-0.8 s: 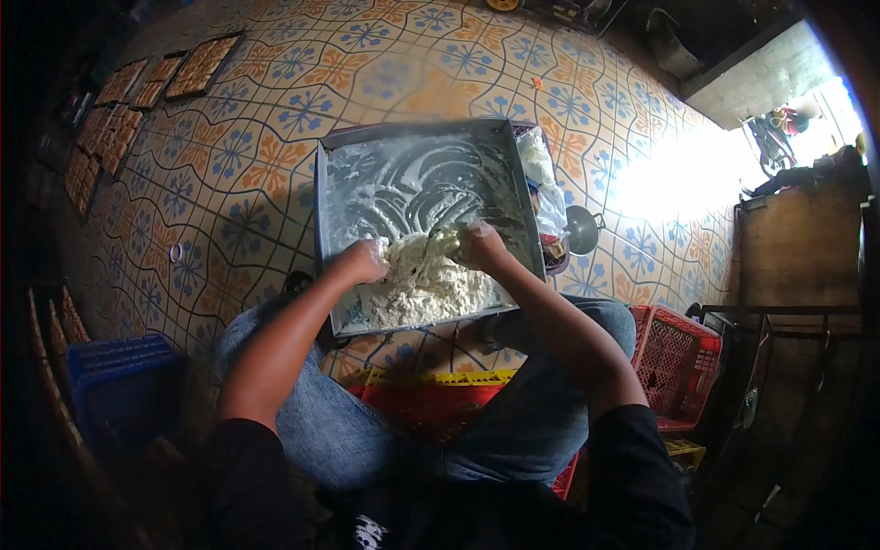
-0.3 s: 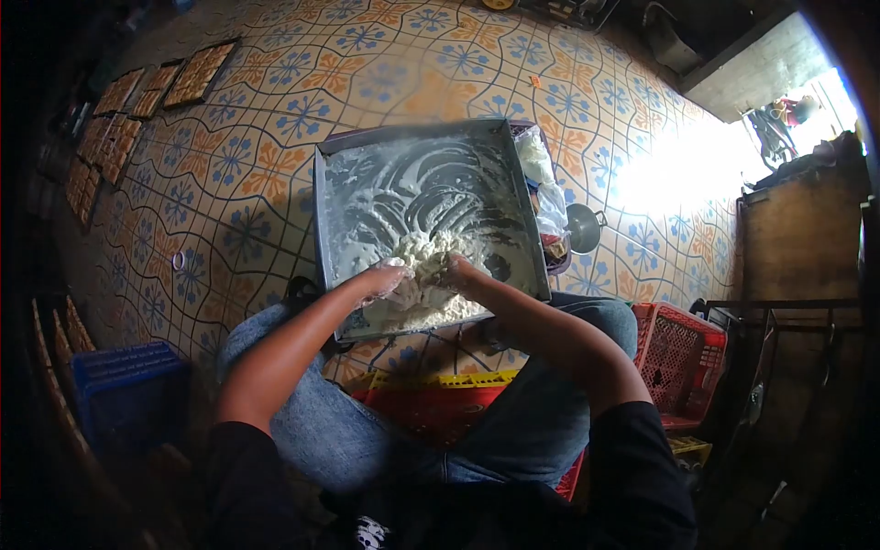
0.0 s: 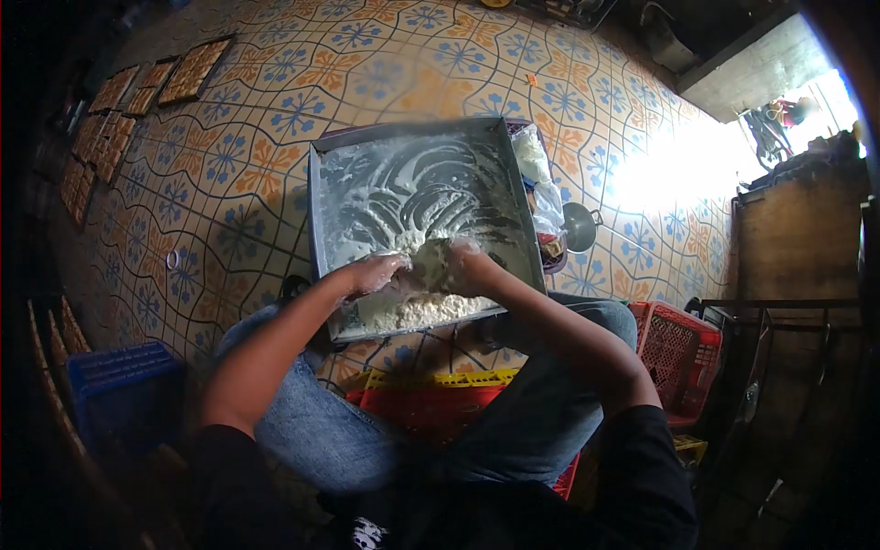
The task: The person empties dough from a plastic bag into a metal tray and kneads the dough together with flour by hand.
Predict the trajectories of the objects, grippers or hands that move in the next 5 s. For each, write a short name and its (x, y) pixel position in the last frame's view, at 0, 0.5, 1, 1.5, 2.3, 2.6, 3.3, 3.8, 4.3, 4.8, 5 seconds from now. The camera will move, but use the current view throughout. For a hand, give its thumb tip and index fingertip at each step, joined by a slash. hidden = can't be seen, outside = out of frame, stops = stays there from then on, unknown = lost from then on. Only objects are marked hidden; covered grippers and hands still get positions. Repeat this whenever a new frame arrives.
left hand: (390, 280)/(410, 268) (378, 260)/(368, 251) (404, 286)/(390, 264) (409, 289)/(403, 291) (396, 302)/(398, 268) (394, 318)/(398, 289) (383, 315)/(392, 287) (387, 292)/(388, 258) (389, 292)/(388, 275) (384, 308)/(392, 287) (384, 268)/(387, 236)
right hand: (433, 282)/(424, 258) (447, 263)/(449, 254) (415, 290)/(413, 274) (430, 308)/(428, 292) (427, 288)/(429, 280) (427, 303)/(425, 294) (454, 301)/(440, 292) (430, 267)/(432, 240) (437, 276)/(437, 262) (460, 290)/(452, 281) (451, 245)/(449, 235)

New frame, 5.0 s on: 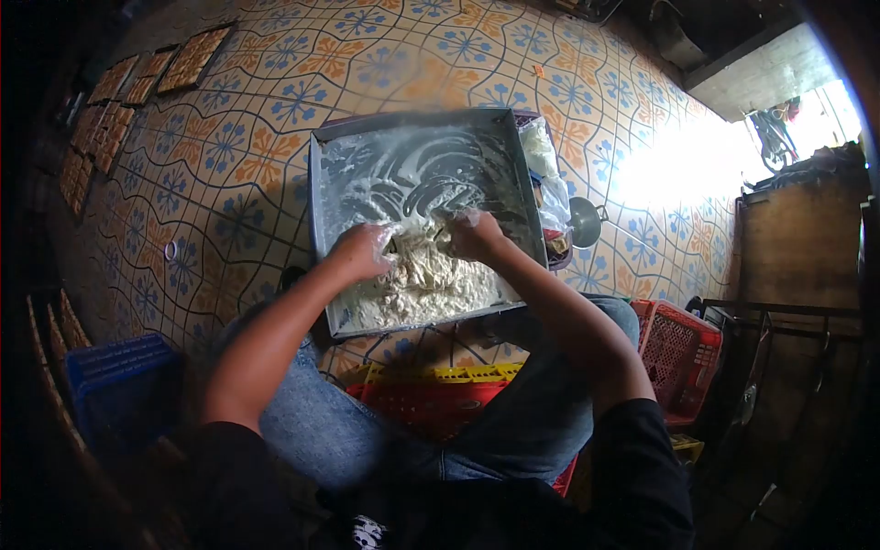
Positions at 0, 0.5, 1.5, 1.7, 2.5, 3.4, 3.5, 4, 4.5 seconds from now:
left hand: (386, 263)/(390, 230) (395, 304)/(396, 293) (396, 256)/(397, 224) (404, 267)/(405, 232) (389, 294)/(387, 278) (395, 284)/(395, 272) (393, 299)/(395, 285) (395, 290)/(399, 266) (387, 244)/(384, 215)
right hand: (455, 240)/(454, 230) (438, 282)/(439, 278) (446, 240)/(449, 219) (438, 259)/(440, 243) (444, 276)/(445, 270) (436, 276)/(428, 266) (442, 283)/(441, 276) (442, 272)/(437, 261) (450, 237)/(455, 230)

